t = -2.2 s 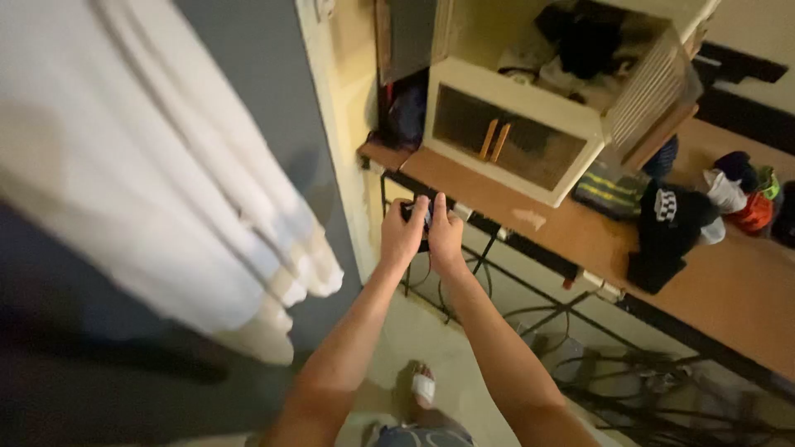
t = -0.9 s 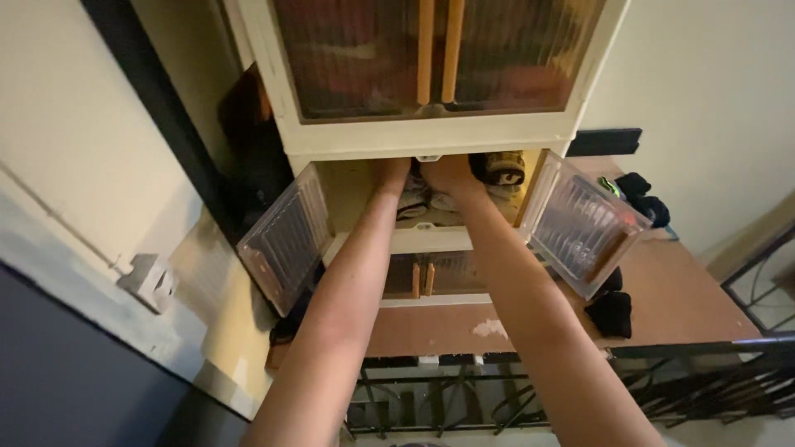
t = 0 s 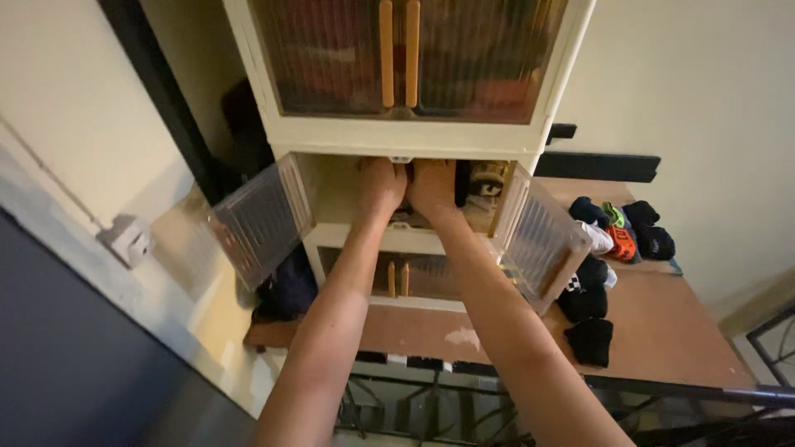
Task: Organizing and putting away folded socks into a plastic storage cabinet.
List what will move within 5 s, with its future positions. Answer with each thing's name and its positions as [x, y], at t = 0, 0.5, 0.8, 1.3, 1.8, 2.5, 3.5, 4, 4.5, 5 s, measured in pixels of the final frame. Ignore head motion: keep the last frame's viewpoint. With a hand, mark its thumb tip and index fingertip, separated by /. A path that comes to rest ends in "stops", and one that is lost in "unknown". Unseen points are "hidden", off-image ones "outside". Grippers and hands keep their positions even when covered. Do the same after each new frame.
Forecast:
plain black folded socks: [590, 341] [590, 341] [590, 341] [590, 341] [590, 341] [605, 309] [619, 336] [530, 380] [434, 437] [369, 391]
left hand: [400, 157]/[394, 145] [406, 235]/[403, 218] [436, 336]/[433, 314] [544, 422]/[536, 397] [690, 404]/[680, 378] [661, 354]/[657, 325] [643, 322]/[628, 326] [582, 390]/[564, 390] outside [364, 412]/[360, 411]
right hand: [402, 169]/[410, 149] [418, 249]/[414, 220] [448, 345]/[448, 315] [566, 430]/[571, 396] [684, 404]/[683, 381] [694, 345]/[675, 335] [681, 330]/[656, 329] [585, 375]/[573, 390] [471, 434]/outside [393, 397]/[384, 412]

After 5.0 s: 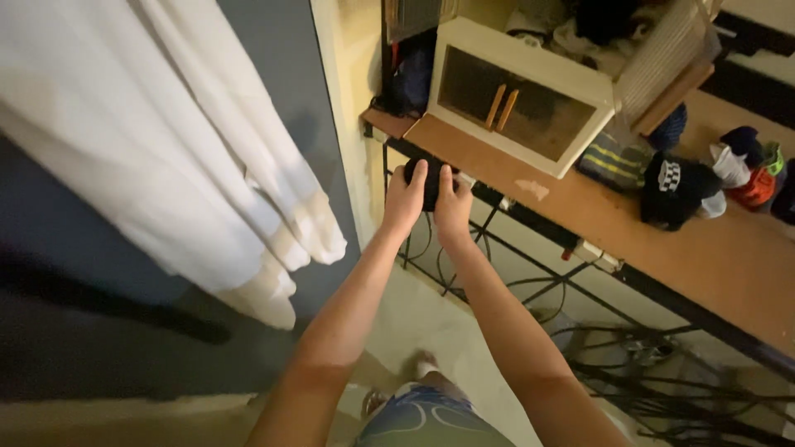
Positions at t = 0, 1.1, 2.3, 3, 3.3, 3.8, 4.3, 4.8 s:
plain black folded socks: [427, 181] outside outside hidden hidden hidden hidden hidden
left hand: [421, 162]/[417, 170] outside outside [492, 166]/[492, 144] [532, 222]/[537, 204] [666, 301]/[678, 279] [746, 302]/[757, 276] [789, 216]/outside
right hand: [447, 166]/[434, 179] outside outside [510, 189]/[508, 181] [571, 253]/[571, 240] [708, 331]/[710, 320] [769, 324]/[759, 307] [785, 250]/[753, 233]

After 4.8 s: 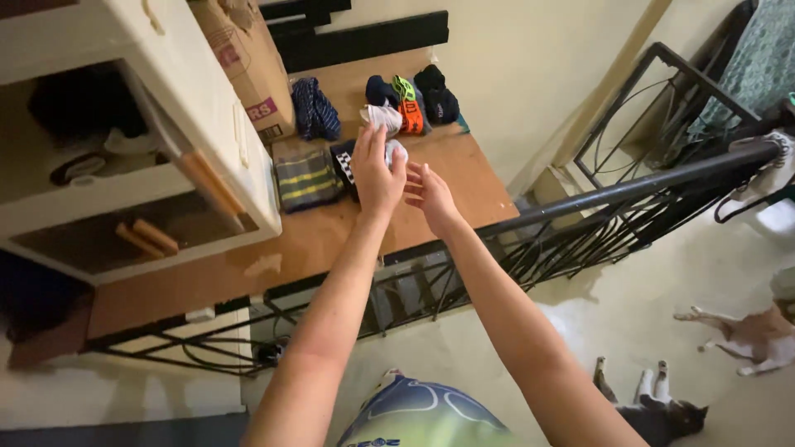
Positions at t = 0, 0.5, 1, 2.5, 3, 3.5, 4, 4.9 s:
black socks with white checkered pattern: [347, 165] [340, 153] [414, 103] outside [80, 427] outside outside [150, 92]
left hand: [398, 149]/[383, 126] [376, 148]/[359, 125] [416, 95]/[410, 92] outside [32, 443]/[52, 436] outside outside [159, 43]/[153, 14]
right hand: [425, 165]/[405, 164] [409, 138]/[391, 142] [421, 108]/[400, 105] [125, 431]/outside [48, 401]/[76, 405] outside outside [108, 17]/[129, 1]

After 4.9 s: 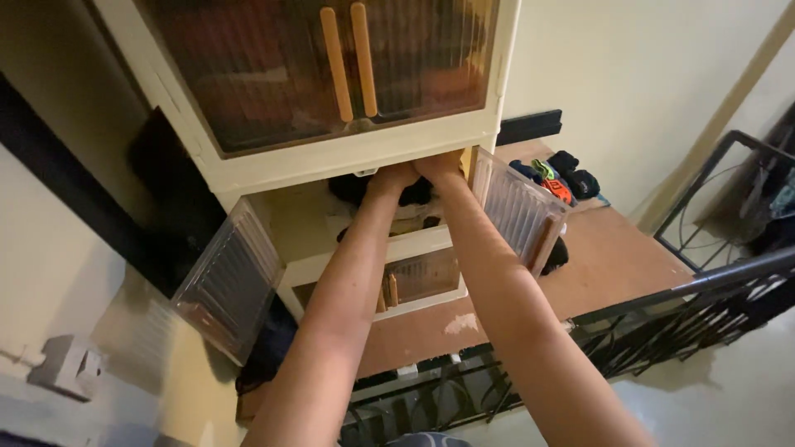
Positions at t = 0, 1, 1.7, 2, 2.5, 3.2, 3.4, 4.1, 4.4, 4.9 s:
dark socks with small white logo: [555, 252] [555, 252] [555, 252] [555, 252] [555, 252] [555, 252] [555, 252] [555, 211] [583, 221] [559, 280]
left hand: [429, 150]/[425, 131] [376, 290]/[361, 276] [489, 398]/[478, 384] [576, 368]/[565, 351] [665, 311]/[652, 298] [624, 237]/[613, 223] [598, 239]/[592, 218] [578, 200]/[555, 200] [594, 197]/[576, 207] [573, 255]/[552, 266]
right hand: [409, 133]/[418, 123] [402, 311]/[397, 279] [524, 386]/[521, 359] [604, 356]/[601, 335] [666, 312]/[659, 296] [626, 252]/[609, 246] [612, 237]/[595, 235] [599, 209]/[581, 204] [600, 210]/[586, 203] [571, 246]/[563, 265]

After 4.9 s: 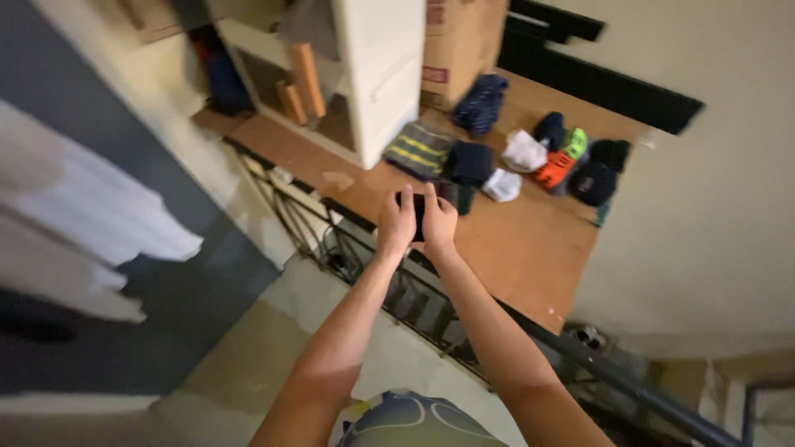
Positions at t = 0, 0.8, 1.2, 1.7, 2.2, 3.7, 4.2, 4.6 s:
dark socks with small white logo: [417, 215] [231, 256] [172, 257] [171, 196] [204, 72] outside outside hidden
left hand: [408, 185]/[405, 190] [174, 243]/[188, 250] [107, 242]/[122, 248] [100, 170]/[115, 183] [138, 35]/[147, 28] outside outside [172, 64]/[173, 57]
right hand: [430, 186]/[418, 199] [215, 234]/[221, 244] [140, 236]/[145, 248] [144, 168]/[149, 178] [177, 36]/[187, 44] outside outside [192, 85]/[190, 72]

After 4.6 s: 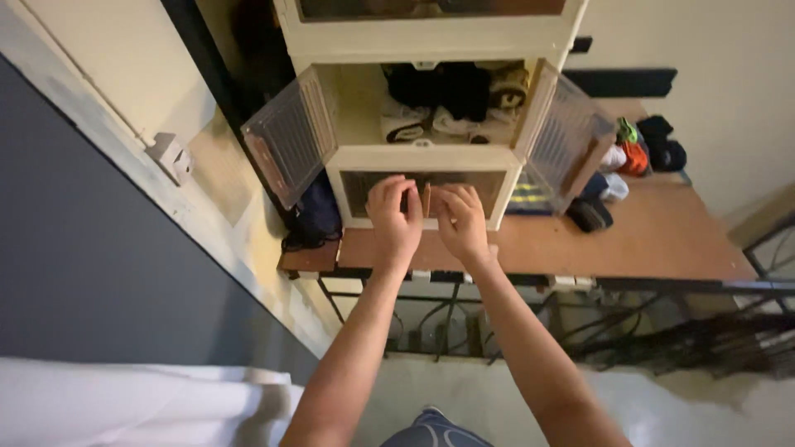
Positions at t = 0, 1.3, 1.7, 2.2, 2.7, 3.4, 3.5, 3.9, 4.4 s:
dark brown and green striped socks: [590, 215] [590, 215] [590, 215] [603, 208] [615, 202] [608, 201] [609, 201] [604, 200] [575, 226]
left hand: [413, 189]/[411, 182] [733, 297]/[735, 289] [764, 265]/[767, 255] [682, 195]/[679, 188] [647, 195]/[650, 180] [644, 176]/[629, 186] [643, 177]/[629, 186] [635, 180]/[620, 189] [599, 213]/[586, 222]
right hand: [440, 202]/[434, 190] [739, 304]/[731, 294] [759, 275]/[747, 267] [673, 203]/[662, 199] [644, 189]/[634, 190] [647, 182]/[633, 190] [651, 181]/[636, 188] [653, 182]/[639, 186] [627, 207]/[618, 217]

